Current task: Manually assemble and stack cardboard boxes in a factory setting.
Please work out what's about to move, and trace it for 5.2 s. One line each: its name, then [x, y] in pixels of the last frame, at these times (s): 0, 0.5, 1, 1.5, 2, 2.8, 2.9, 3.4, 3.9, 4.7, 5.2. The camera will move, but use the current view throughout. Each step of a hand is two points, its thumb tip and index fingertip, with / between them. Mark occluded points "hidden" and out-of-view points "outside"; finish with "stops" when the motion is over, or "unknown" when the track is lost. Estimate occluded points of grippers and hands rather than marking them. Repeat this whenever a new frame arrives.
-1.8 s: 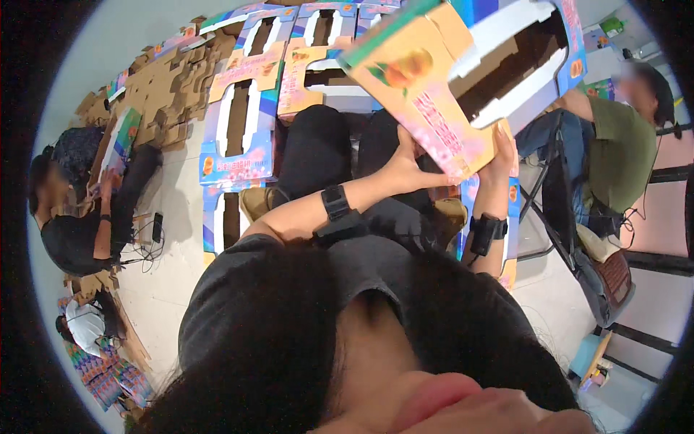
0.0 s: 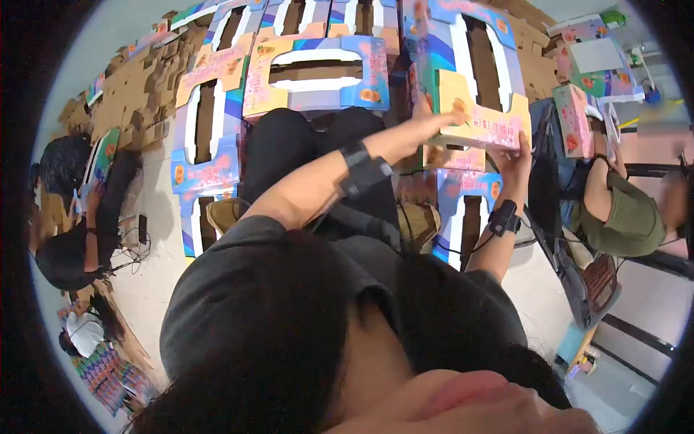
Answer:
colorful peach-print cardboard box: [475, 71] [464, 98] [460, 111] stops
left hand: [462, 117]/[445, 96] [459, 157]/[439, 131] [457, 168]/[425, 147] [441, 114]/[409, 86] [246, 104]/[253, 101] [266, 114]/[256, 112] [270, 118]/[253, 116] [275, 120]/[252, 124] [258, 135]/[232, 102] [248, 176]/[213, 149] [240, 179]/[206, 152]
right hand: [522, 135]/[511, 127] [508, 147]/[502, 147] [490, 148]/[490, 161] [462, 129]/[485, 105] [383, 89]/[397, 85] [389, 104]/[392, 114] [390, 105]/[390, 112] [394, 105]/[386, 112] [389, 103]/[375, 118] [413, 151]/[412, 157] [413, 152]/[412, 155]

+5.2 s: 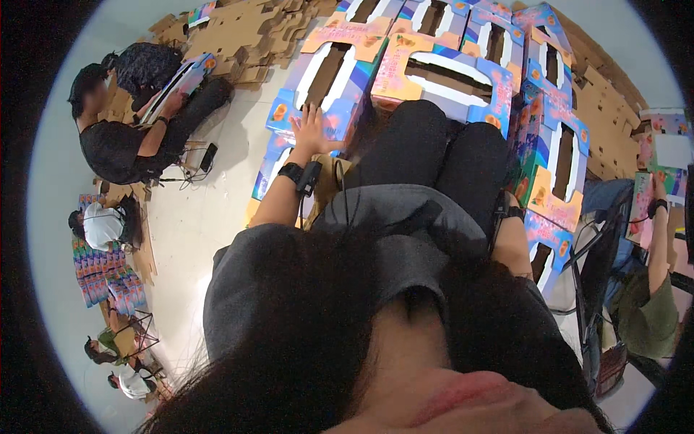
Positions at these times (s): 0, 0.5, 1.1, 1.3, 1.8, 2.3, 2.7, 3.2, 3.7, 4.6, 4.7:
colorful peach-print cardboard box: [325, 79] [325, 79] [325, 79] [325, 79] [327, 74] [329, 71] [329, 70] [335, 68] [329, 70] [275, 36] [291, 35]
left hand: [342, 147]/[317, 108] [343, 139]/[318, 105] [344, 135]/[317, 102] [346, 131]/[311, 102] [338, 117]/[299, 114] [340, 118]/[306, 108] [307, 116]/[279, 111] [279, 127]/[277, 89] [312, 130]/[318, 101] [268, 132]/[262, 94] [272, 131]/[270, 95]
right hand: [498, 190]/[495, 191] [496, 187]/[491, 188] [507, 187]/[502, 186] [511, 186]/[506, 185] [515, 186]/[511, 185] [518, 187]/[513, 187] [516, 184]/[512, 184] [513, 187]/[510, 189] [512, 194]/[508, 197] [541, 137]/[535, 130] [547, 137]/[540, 129]

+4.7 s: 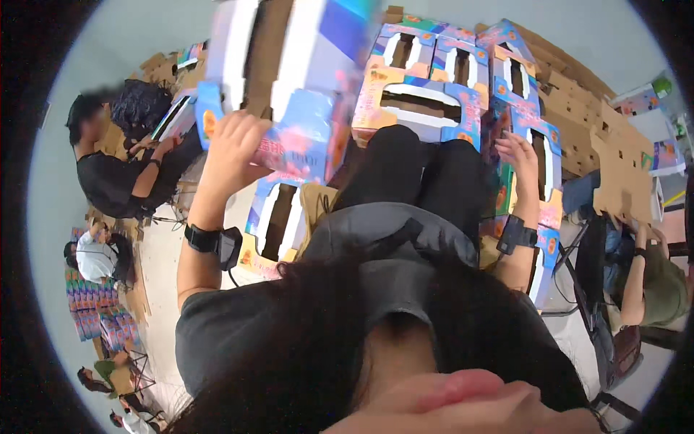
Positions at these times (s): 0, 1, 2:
colorful peach-print cardboard box: [282, 71] [415, 157] [407, 124]
left hand: [267, 157]/[266, 122] [315, 156]/[339, 130] [262, 119]/[276, 89]
right hand: [514, 141]/[507, 136] [511, 174]/[498, 176] [515, 180]/[508, 167]

